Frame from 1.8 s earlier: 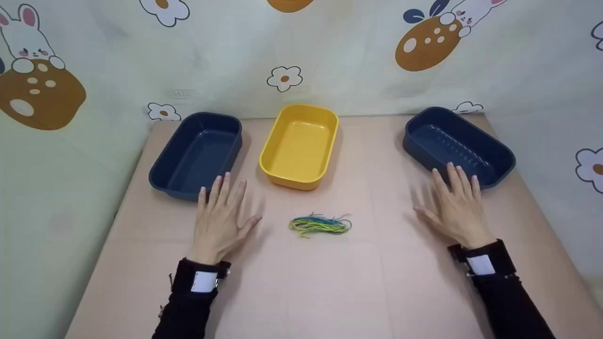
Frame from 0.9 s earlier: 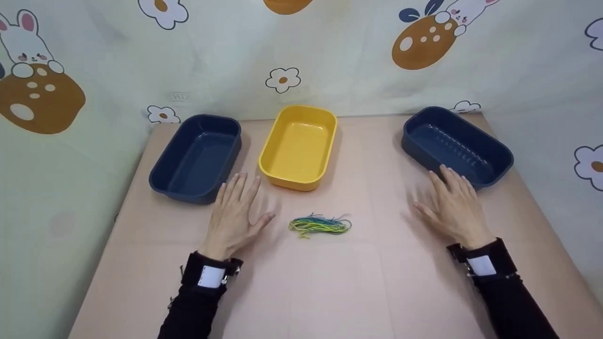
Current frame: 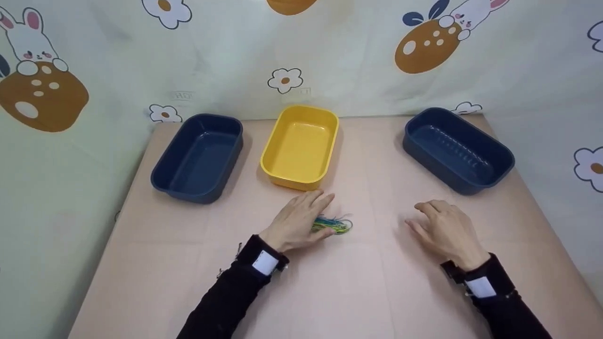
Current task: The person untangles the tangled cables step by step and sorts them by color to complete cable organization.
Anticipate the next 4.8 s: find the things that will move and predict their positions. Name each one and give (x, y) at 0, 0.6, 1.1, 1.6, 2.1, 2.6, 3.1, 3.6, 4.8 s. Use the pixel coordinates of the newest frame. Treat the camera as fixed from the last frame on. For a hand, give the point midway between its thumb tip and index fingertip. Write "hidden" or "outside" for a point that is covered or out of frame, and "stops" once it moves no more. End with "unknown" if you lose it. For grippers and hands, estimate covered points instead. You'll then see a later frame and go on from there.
bundle of green, yellow and blue cables: (328, 225) (328, 225) (337, 222) (338, 227) (338, 224) (328, 197) (315, 177) (312, 186) (330, 191)
left hand: (328, 216) (335, 230) (332, 233) (332, 233) (328, 229) (327, 205) (319, 180) (318, 178) (336, 191)
right hand: (409, 218) (406, 228) (407, 227) (408, 226) (413, 218) (402, 196) (379, 179) (358, 175) (338, 179)

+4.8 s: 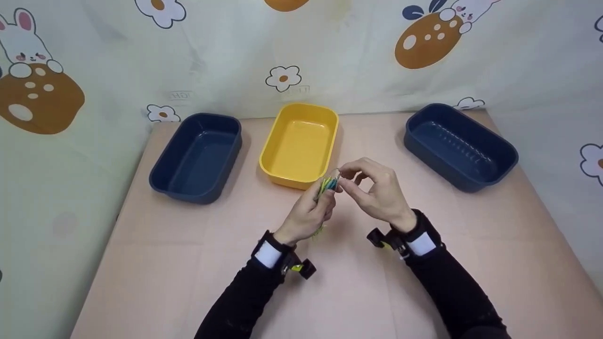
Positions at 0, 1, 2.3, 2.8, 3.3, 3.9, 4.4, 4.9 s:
bundle of green, yellow and blue cables: (324, 196) (313, 191) (274, 176) (253, 179) (239, 180) (221, 176) (221, 178) (213, 179)
thin white cable: hidden (331, 191) (308, 193) (299, 193) (290, 186) (288, 178) (291, 176) (288, 189)
left hand: (335, 191) (320, 188) (278, 160) (253, 158) (232, 163) (207, 159) (205, 162) (198, 163)
right hand: (337, 179) (343, 182) (346, 177) (353, 171) (355, 167) (348, 173) (352, 169) (340, 189)

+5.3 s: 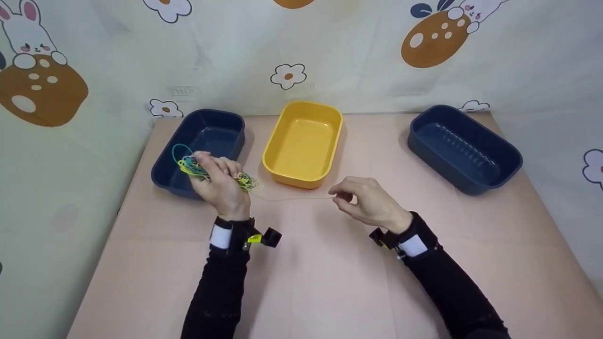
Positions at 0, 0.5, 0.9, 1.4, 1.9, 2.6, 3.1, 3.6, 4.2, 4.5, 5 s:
bundle of green, yellow and blue cables: (215, 172) (208, 170) (197, 168) (193, 170) (203, 173) (216, 170) (227, 169) (231, 171) (231, 168) (234, 167) (238, 169)
thin white cable: (279, 200) (274, 190) (270, 189) (277, 185) (285, 191) (342, 185) (368, 155) (415, 153) (442, 140) (443, 136) (442, 143)
left hand: (202, 155) (193, 153) (180, 151) (172, 152) (187, 153) (207, 152) (221, 150) (225, 151) (227, 149) (229, 147) (235, 149)
right hand: (330, 200) (323, 205) (321, 211) (334, 199) (347, 200) (394, 191) (419, 181) (463, 168) (486, 168) (480, 168) (481, 174)

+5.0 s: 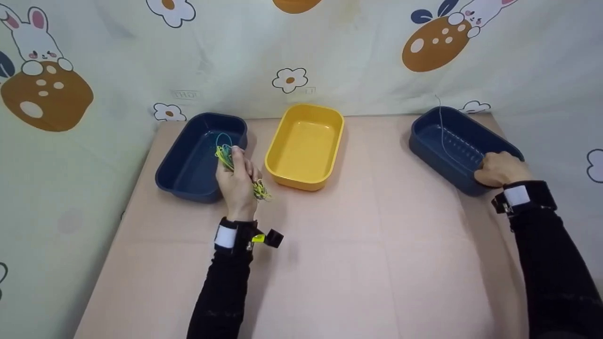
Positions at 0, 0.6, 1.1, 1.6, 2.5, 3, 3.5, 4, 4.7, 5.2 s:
bundle of green, yellow and blue cables: (240, 172) (241, 173) (243, 174) (252, 175) (278, 185) (278, 188) (274, 187) (267, 188) (268, 186) (272, 185)
thin white cable: hidden hidden hidden hidden hidden hidden hidden (306, 204) (305, 197) (312, 186)
left hand: (237, 153) (236, 153) (239, 154) (245, 155) (275, 167) (276, 171) (266, 171) (259, 174) (261, 170) (272, 164)
right hand: (484, 178) (478, 179) (474, 171) (439, 152) (321, 195) (302, 213) (311, 207) (312, 200) (313, 199) (329, 184)

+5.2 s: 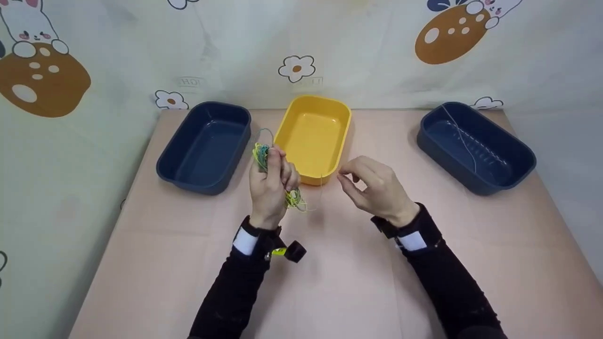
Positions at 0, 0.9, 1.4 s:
bundle of green, yellow and blue cables: (277, 177) (261, 173) (250, 179)
thin white cable: (318, 179) (297, 197) (295, 201)
left hand: (277, 155) (257, 152) (241, 159)
right hand: (335, 178) (315, 203) (318, 208)

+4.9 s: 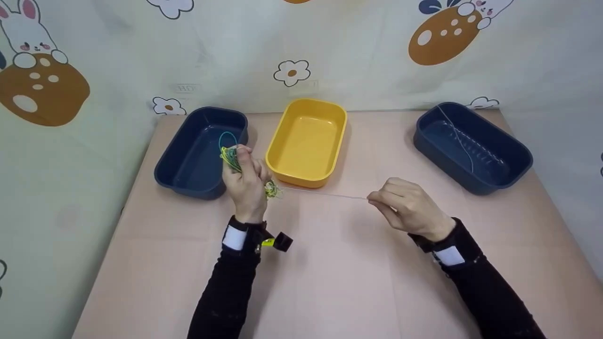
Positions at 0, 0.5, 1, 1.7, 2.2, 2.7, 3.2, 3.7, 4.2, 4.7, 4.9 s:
bundle of green, yellow and blue cables: (246, 172) (238, 176) (228, 172) (232, 166) (234, 166) (236, 165) (239, 165) (244, 166) (246, 167) (264, 172) (267, 174)
thin white cable: (312, 193) (312, 201) (358, 169) (407, 140) (444, 115) (445, 136) (447, 142) (448, 143) (443, 139) stops
left hand: (243, 153) (234, 155) (221, 152) (226, 145) (228, 145) (231, 144) (234, 145) (239, 145) (241, 146) (261, 155) (263, 157)
right hand: (365, 203) (368, 207) (390, 197) (440, 173) (482, 152) (470, 166) (471, 170) (473, 174) (456, 154) (377, 167) (356, 176)

